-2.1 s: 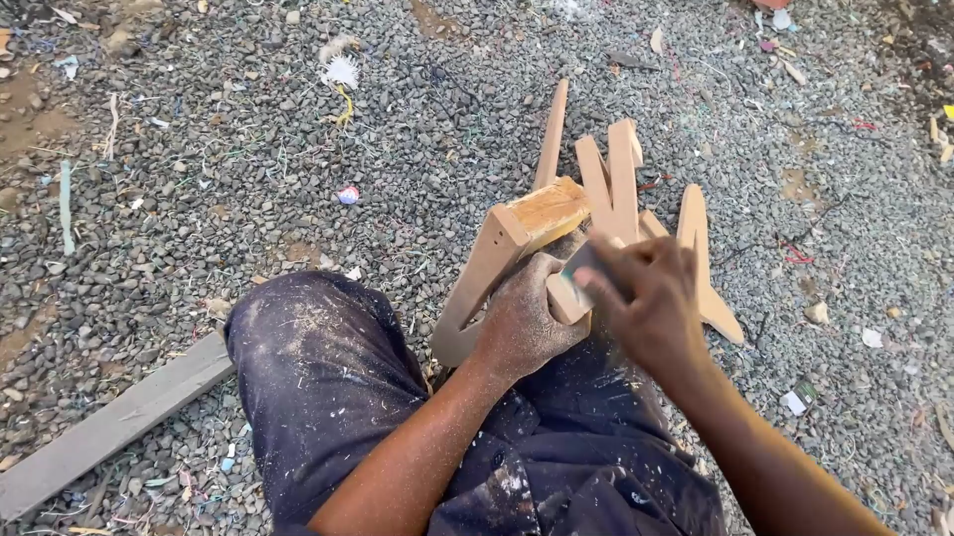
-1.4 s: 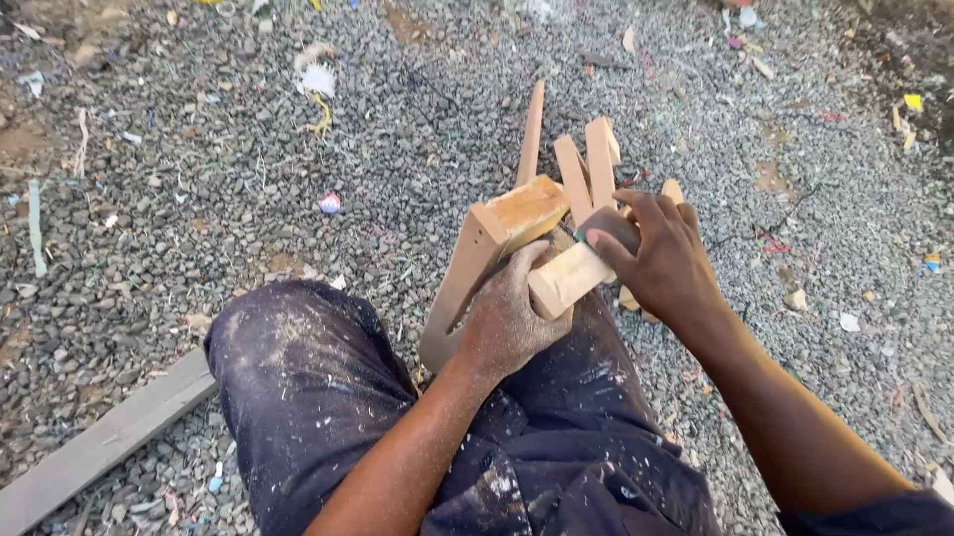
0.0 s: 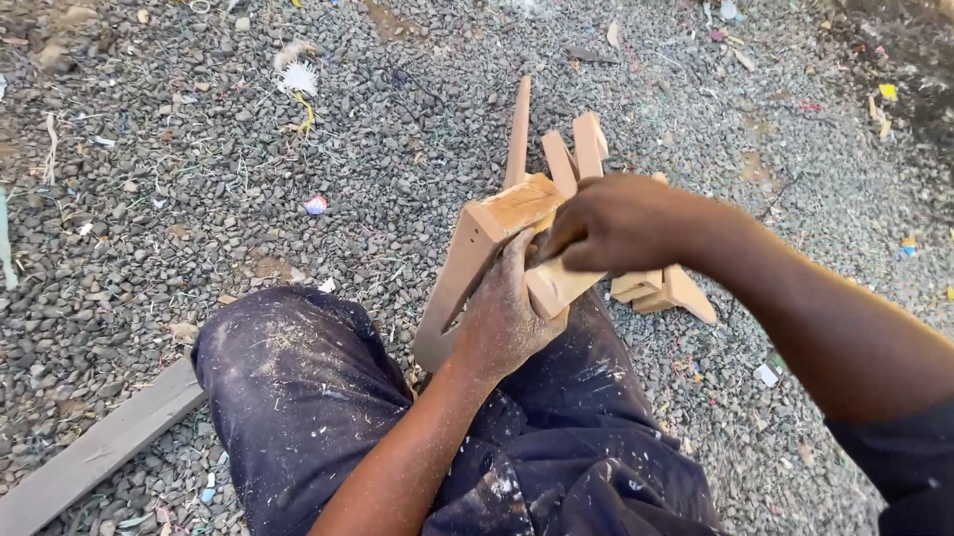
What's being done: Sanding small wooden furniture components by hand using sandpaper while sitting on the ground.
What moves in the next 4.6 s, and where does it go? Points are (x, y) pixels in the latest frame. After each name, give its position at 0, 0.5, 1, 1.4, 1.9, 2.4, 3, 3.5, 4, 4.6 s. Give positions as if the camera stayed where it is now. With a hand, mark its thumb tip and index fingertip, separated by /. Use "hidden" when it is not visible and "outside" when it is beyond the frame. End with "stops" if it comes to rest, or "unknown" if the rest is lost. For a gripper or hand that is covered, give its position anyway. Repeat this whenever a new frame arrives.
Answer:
folded green-backed sandpaper: (543, 250) (538, 249) (618, 214) (626, 270) (626, 257) (628, 263) (617, 246) (600, 238) (607, 257) (578, 275)
left hand: (565, 311)/(532, 229) (560, 306)/(529, 229) (558, 311)/(530, 238) (574, 301)/(532, 241) (559, 295)/(540, 248) (569, 311)/(543, 270) (562, 322)/(539, 279) (558, 315)/(541, 282) (555, 322)/(531, 277) (551, 317)/(524, 278)
right hand: (574, 258)/(562, 262) (573, 272)/(548, 262) (634, 248)/(598, 186) (612, 311)/(618, 223) (605, 285)/(630, 224) (610, 292)/(636, 204) (594, 253)/(634, 211) (576, 255)/(611, 216) (577, 269)/(618, 233) (544, 274)/(596, 232)

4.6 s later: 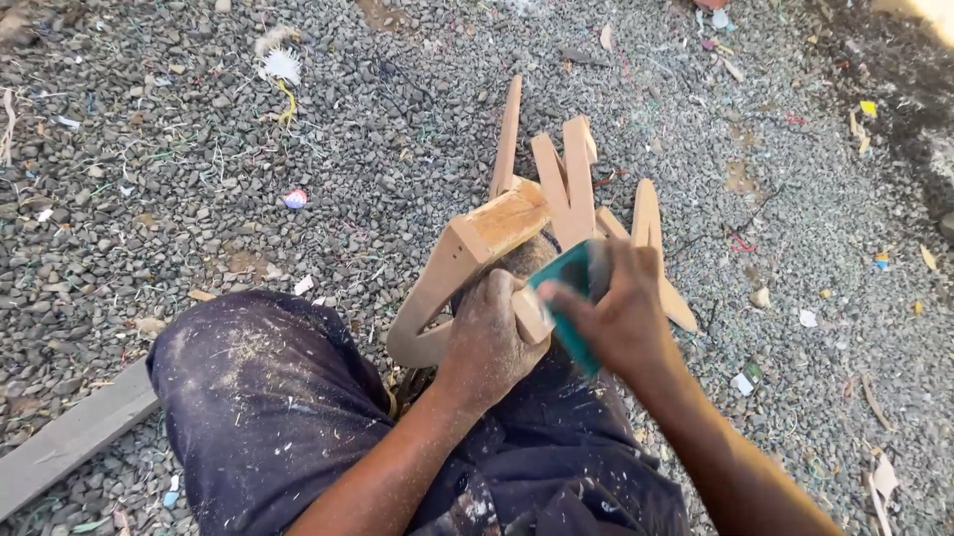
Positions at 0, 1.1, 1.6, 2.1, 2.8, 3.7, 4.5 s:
folded green-backed sandpaper: (572, 290) (569, 280) (621, 282) (603, 263) (619, 294) (570, 274) (565, 293)
right hand: (539, 289)/(590, 247) (541, 282)/(575, 250) (611, 282)/(598, 284) (598, 270)/(590, 264) (611, 301)/(590, 294) (619, 281)/(561, 253) (583, 323)/(552, 274)

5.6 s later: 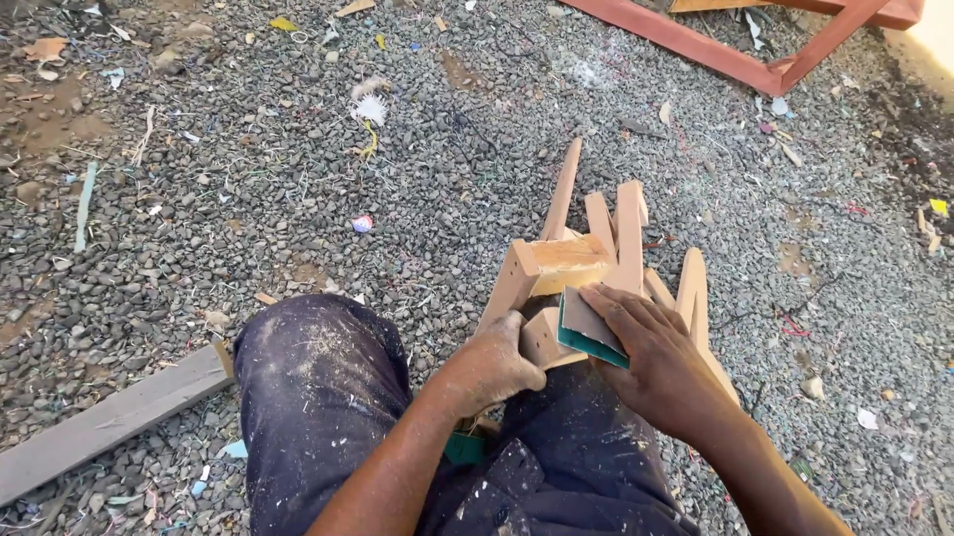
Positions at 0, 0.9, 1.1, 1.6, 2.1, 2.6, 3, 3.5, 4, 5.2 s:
V-shaped wooden furniture part with two end blocks: (519, 283) (514, 273) (530, 288) (546, 280) (500, 282) (491, 296) (487, 262) (492, 213) (498, 195) (462, 221)
folded green-backed sandpaper: (590, 328) (607, 323) (648, 320) (721, 293) (614, 230) (588, 262) (547, 263) (550, 284) (531, 293) (483, 357)
left hand: (530, 382)/(521, 340) (511, 297)/(508, 255) (528, 289)/(527, 259) (530, 291)/(542, 255) (504, 272)/(494, 227) (465, 299)/(465, 292) (402, 256)/(435, 263) (429, 249)/(437, 242) (418, 252)/(430, 224) (401, 224)/(409, 227)
right hand: (592, 363)/(588, 291) (622, 345)/(592, 293) (664, 352)/(638, 285) (704, 324)/(742, 262) (586, 264)/(591, 242) (541, 278)/(559, 274) (507, 288)/(563, 225) (508, 314)/(540, 260) (512, 323)/(511, 278) (504, 312)/(488, 284)

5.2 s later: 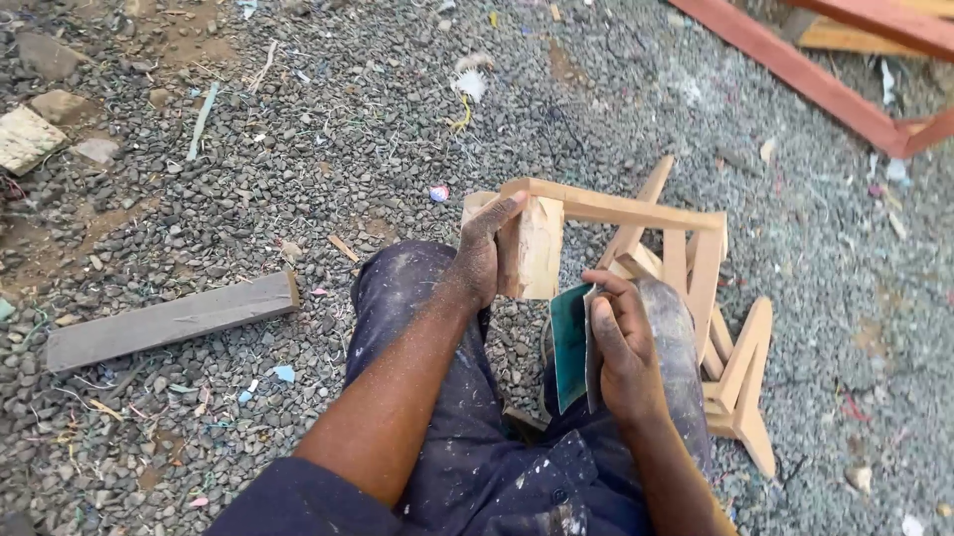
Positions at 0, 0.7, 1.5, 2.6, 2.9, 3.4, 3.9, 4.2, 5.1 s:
V-shaped wooden furniture part with two end blocks: (574, 208) (538, 217) (544, 241) (589, 269) (586, 268) (583, 266) (575, 263) (591, 269) (580, 264)
folded green-backed sandpaper: (574, 342) (571, 319) (587, 310) (633, 292) (634, 294) (629, 314) (656, 323) (657, 321) (614, 319)
left hand: (516, 200)/(518, 205) (525, 206)/(525, 197) (535, 208)/(538, 187) (563, 237)/(583, 233) (579, 242)/(580, 243) (567, 233)/(592, 241) (556, 237)/(595, 255) (582, 239)/(599, 237) (566, 242)/(584, 253)
right hand: (607, 303)/(590, 274) (584, 291)/(595, 250) (611, 288)/(614, 245) (600, 306)/(641, 251) (602, 306)/(641, 253) (616, 308)/(638, 255) (678, 301)/(664, 261) (653, 299)/(683, 264) (589, 317)/(644, 295)

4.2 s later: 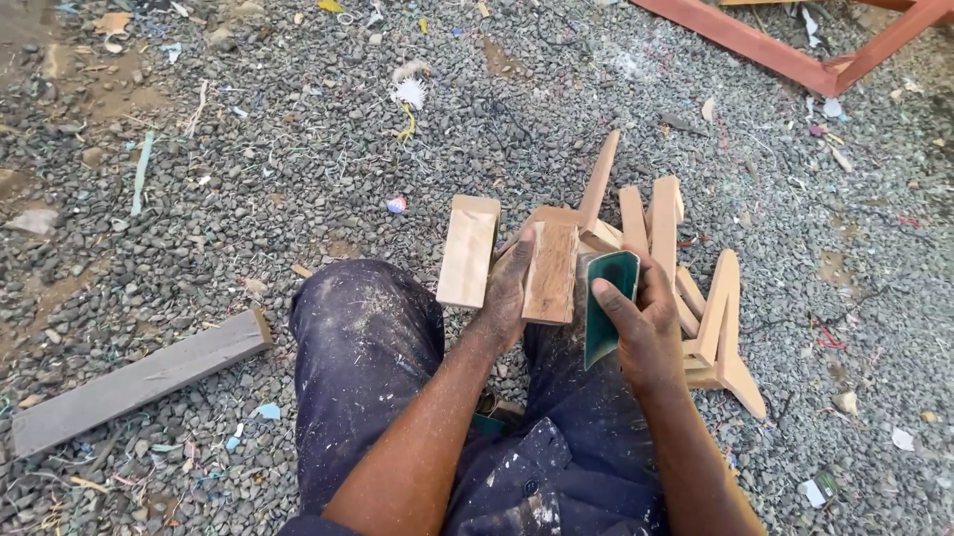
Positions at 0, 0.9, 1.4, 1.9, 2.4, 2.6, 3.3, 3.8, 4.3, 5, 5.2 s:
folded green-backed sandpaper: (610, 301) (567, 306) (561, 279) (547, 288) (575, 252) (588, 256) (559, 281) (579, 252) (588, 259) (542, 295) (546, 285)
left hand: (526, 231)/(546, 225) (515, 234)/(537, 243) (532, 229)/(547, 246) (535, 227)/(542, 240) (537, 234)/(535, 243) (538, 229)/(538, 241) (531, 241)/(540, 234) (531, 248)/(549, 242) (562, 241)/(556, 244) (562, 222)/(549, 253) (547, 220)/(538, 248)
right hand: (601, 281)/(627, 240) (542, 309)/(593, 278) (533, 272)/(584, 250) (518, 291)/(564, 260) (546, 249)/(589, 229) (560, 251)/(607, 231) (522, 291)/(564, 258) (552, 249)/(601, 228) (560, 254)/(607, 232) (513, 301)/(553, 268) (512, 291)/(555, 264)

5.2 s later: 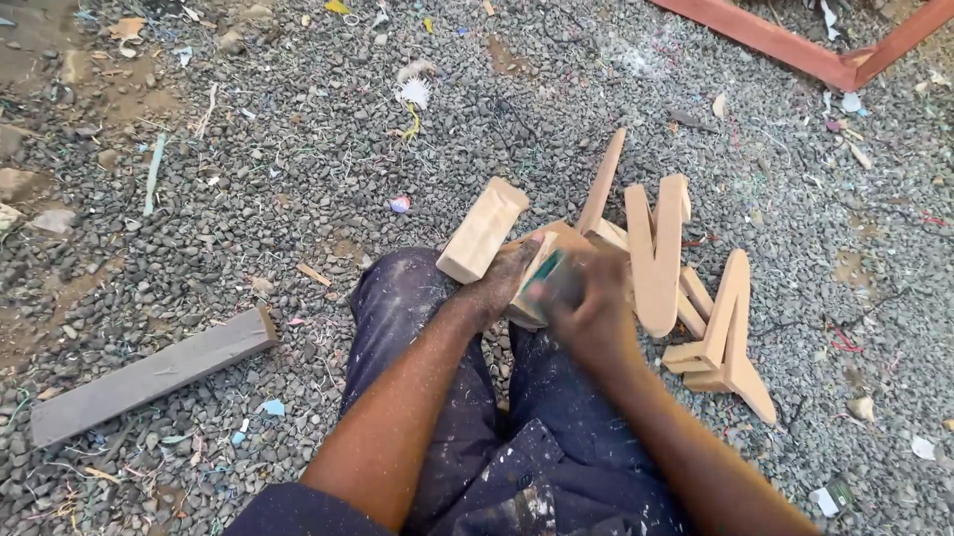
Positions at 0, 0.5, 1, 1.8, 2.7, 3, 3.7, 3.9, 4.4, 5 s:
V-shaped wooden furniture part with two end blocks: (537, 253) (537, 260) (532, 261) (531, 257) (538, 261) (509, 240) (501, 251) (540, 262) (529, 263) (524, 262)
folded green-backed sandpaper: (555, 283) (587, 237) (578, 240) (564, 276) (565, 246) (535, 285) (523, 297) (566, 229) (553, 240) (549, 240)
left hand: (555, 219)/(546, 248) (536, 241)/(534, 250) (547, 241)/(538, 249) (529, 236)/(548, 253) (545, 232)/(560, 244) (544, 232)/(556, 241) (538, 236)/(536, 243) stops
right hand: (521, 289)/(563, 262) (558, 238)/(605, 210) (550, 244)/(592, 218) (530, 300)/(574, 245) (573, 198)/(592, 198) (539, 233)/(555, 241) (520, 245)/(537, 250) (579, 187)/(592, 192) (561, 203)/(577, 209) (553, 199)/(571, 205)

